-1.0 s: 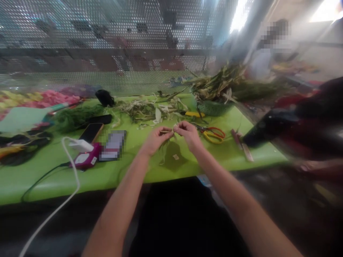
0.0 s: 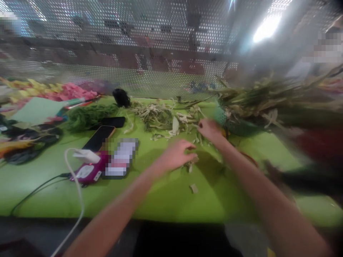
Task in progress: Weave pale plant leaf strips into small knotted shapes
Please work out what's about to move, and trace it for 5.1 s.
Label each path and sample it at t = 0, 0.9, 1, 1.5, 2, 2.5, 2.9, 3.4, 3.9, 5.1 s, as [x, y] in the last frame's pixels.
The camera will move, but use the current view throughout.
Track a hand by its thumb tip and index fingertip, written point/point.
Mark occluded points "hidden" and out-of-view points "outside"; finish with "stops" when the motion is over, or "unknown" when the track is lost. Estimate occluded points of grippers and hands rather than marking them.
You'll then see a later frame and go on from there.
pale woven leaf strip piece: [190, 158] [177, 127] [176, 126] [179, 126] [178, 127] [179, 128] [181, 125] stops
left hand: [198, 155]/[197, 152] [177, 124]/[179, 125] [177, 123]/[179, 124] [180, 125]/[179, 127] [182, 129]/[178, 130] [182, 128]/[180, 129] [184, 129]/[181, 130] [181, 129]/[178, 130] [182, 128]/[178, 129] [183, 129]/[181, 130]
right hand: [198, 128]/[199, 128] [189, 125]/[183, 115] [188, 127]/[182, 113] [180, 133]/[180, 132] [181, 134]/[181, 132] [182, 131]/[186, 131] [184, 132]/[188, 127] [184, 132]/[181, 128] [183, 133]/[180, 130] [184, 130]/[185, 127]

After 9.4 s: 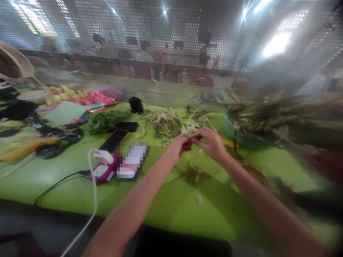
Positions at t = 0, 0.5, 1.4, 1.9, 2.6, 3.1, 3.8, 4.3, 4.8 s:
right hand: [193, 140]/[191, 138] [193, 139]/[192, 138] [195, 141]/[193, 141] [194, 139]/[198, 136] [195, 139]/[194, 137] [194, 138]/[196, 138] [194, 136]/[198, 136] [195, 134]/[198, 137] [243, 156]/[243, 156]

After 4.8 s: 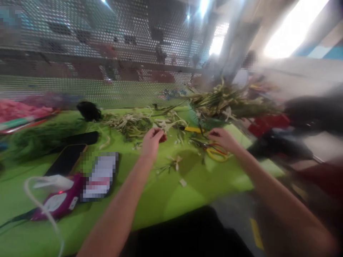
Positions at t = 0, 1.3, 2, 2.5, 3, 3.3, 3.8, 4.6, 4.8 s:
pale woven leaf strip piece: [164, 130] [162, 129] [161, 127] [163, 130] [169, 135] [172, 138] stops
scissors with yellow and red handles: [213, 149] [185, 150] [191, 150] [198, 152] stops
left hand: [165, 131]/[163, 132] [168, 131]/[166, 134] [167, 131]/[165, 134] [169, 132]/[166, 135] [171, 135]/[170, 136] [174, 136]/[170, 141] stops
right hand: [208, 137]/[208, 138] [179, 153]/[179, 145] [186, 151]/[186, 146] [175, 136]/[174, 133] [175, 136]/[175, 138] stops

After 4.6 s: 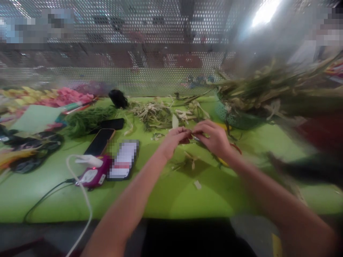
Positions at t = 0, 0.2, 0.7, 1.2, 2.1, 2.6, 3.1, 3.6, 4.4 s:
right hand: [196, 133]/[193, 133] [196, 134]/[193, 135] [194, 136]/[192, 137] [196, 133]/[197, 133] [196, 132]/[197, 131] [196, 132]/[195, 130] [195, 131]/[196, 133] [196, 130]/[197, 132] [198, 129]/[199, 130]

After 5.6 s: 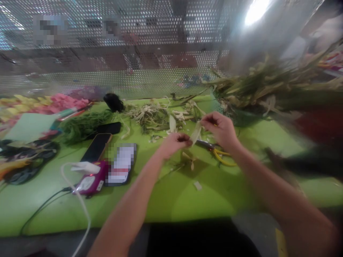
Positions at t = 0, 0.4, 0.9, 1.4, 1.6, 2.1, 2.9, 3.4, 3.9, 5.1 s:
pale woven leaf strip piece: [193, 137] [183, 133] [183, 134] [191, 131] [185, 135] [184, 135] [189, 132] [189, 131] [185, 133] [187, 131]
left hand: [193, 143]/[191, 143] [187, 134]/[185, 134] stops
right hand: [201, 123]/[202, 123] [192, 135]/[189, 132] [190, 135]/[189, 135] [190, 135]/[195, 129] [189, 137]/[194, 135] [190, 136]/[189, 135] [192, 134]/[193, 134] [190, 133]/[194, 130] [191, 134]/[190, 133] [191, 134]/[191, 133]

